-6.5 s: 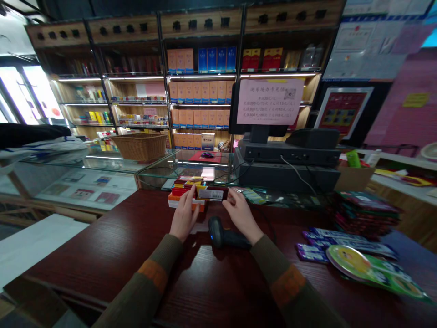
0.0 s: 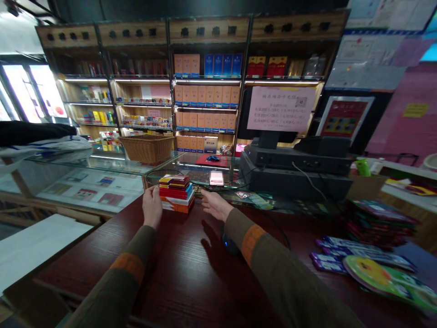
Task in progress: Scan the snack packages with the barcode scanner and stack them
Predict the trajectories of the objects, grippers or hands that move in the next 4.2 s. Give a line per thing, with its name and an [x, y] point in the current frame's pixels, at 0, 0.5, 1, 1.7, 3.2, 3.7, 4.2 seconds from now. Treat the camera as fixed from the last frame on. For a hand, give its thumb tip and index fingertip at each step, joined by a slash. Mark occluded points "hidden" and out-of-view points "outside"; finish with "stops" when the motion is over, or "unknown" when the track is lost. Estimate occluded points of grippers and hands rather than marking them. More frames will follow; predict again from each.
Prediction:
stack of red and green snack packets: [379, 226] [379, 226] [379, 226] [379, 226] [379, 226] [376, 223] [366, 224]
red and green snack packet: [382, 210] [382, 210] [382, 210] [382, 210] [382, 210] [382, 209] [373, 209]
left hand: [155, 187]/[158, 188] [192, 185]/[194, 186] [242, 194]/[240, 196] [289, 218]/[286, 217] [351, 221]/[340, 221] [353, 211]/[349, 218] unknown
right hand: [197, 189]/[198, 191] [232, 194]/[228, 196] [271, 205]/[267, 206] [309, 220]/[302, 215] unknown

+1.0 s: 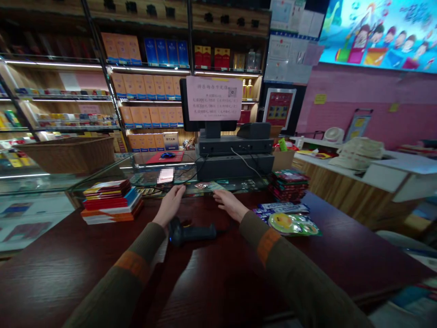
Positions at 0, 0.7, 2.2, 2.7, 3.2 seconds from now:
left hand: [183, 187]/[186, 189] [228, 199]/[227, 198] [274, 189]/[269, 190] [275, 181]/[276, 186] unknown
right hand: [214, 191]/[212, 193] [246, 196]/[242, 193] unknown

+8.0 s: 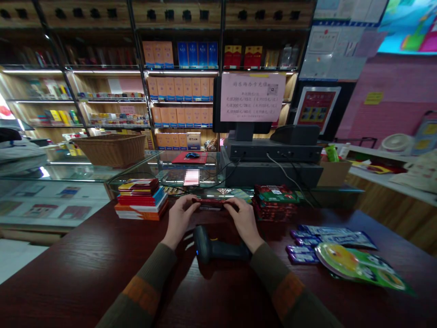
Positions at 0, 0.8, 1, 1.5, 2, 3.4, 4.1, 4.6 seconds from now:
red and green snack packet: [211, 203] [212, 206] [213, 206] [212, 204] [209, 205] [194, 208] [191, 204] [191, 205]
left hand: [198, 204]/[196, 200] [200, 201]/[195, 196] [201, 204]/[196, 186] [199, 218]/[199, 190] [196, 217]/[198, 191] [186, 222]/[188, 195] [186, 217]/[184, 192] [186, 218]/[183, 192]
right hand: [226, 204]/[224, 205] [221, 209]/[223, 197] [223, 205]/[227, 198] [218, 201]/[223, 195] [215, 203]/[219, 196] [220, 264]/[212, 236] [223, 258]/[213, 238] [224, 258]/[215, 242]

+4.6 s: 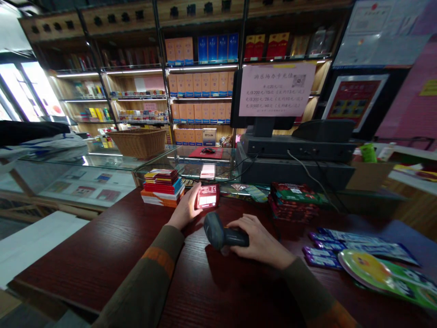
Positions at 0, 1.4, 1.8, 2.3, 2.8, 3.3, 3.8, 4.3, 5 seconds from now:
red and green snack packet: [207, 197] [207, 195] [209, 195] [210, 194] [212, 194] [208, 196] [205, 198] [200, 200] [195, 204]
left hand: [202, 208]/[200, 184] [199, 208]/[202, 185] [200, 209]/[202, 185] [201, 205]/[192, 180] [198, 194]/[196, 186] [192, 197]/[190, 199] [189, 202]/[189, 202] [185, 200]/[182, 196] [180, 214]/[187, 200]
right hand: [237, 248]/[229, 232] [225, 200]/[222, 190] [217, 195]/[215, 189] [222, 190]/[222, 190] [221, 187]/[221, 188] [223, 191]/[221, 193] [226, 192]/[220, 200] [210, 202]/[209, 199] [205, 207]/[202, 206]

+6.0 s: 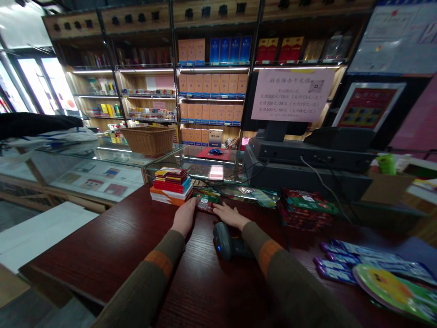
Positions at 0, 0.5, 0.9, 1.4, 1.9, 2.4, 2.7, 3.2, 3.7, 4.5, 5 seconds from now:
red and green snack packet: [307, 200] [307, 200] [307, 200] [307, 200] [307, 200] [307, 200] [308, 199] [311, 200] [309, 203] [283, 200] [248, 197]
left hand: [193, 207]/[201, 202] [193, 207]/[201, 203] [198, 206]/[203, 202] [239, 203]/[242, 198] [272, 206]/[278, 199] [278, 203]/[290, 195] [281, 201]/[290, 195] [288, 200]/[290, 198] [287, 201]/[287, 201] [255, 194]/[258, 195] [227, 193]/[229, 186]
right hand: [212, 208]/[209, 204] [221, 208]/[217, 204] [239, 209]/[233, 203] [281, 208]/[272, 199] [324, 205]/[313, 197] [330, 206]/[320, 198] [331, 210]/[316, 199] [337, 214]/[320, 199] [333, 212]/[322, 205] [307, 208]/[297, 204] [267, 202]/[266, 203]

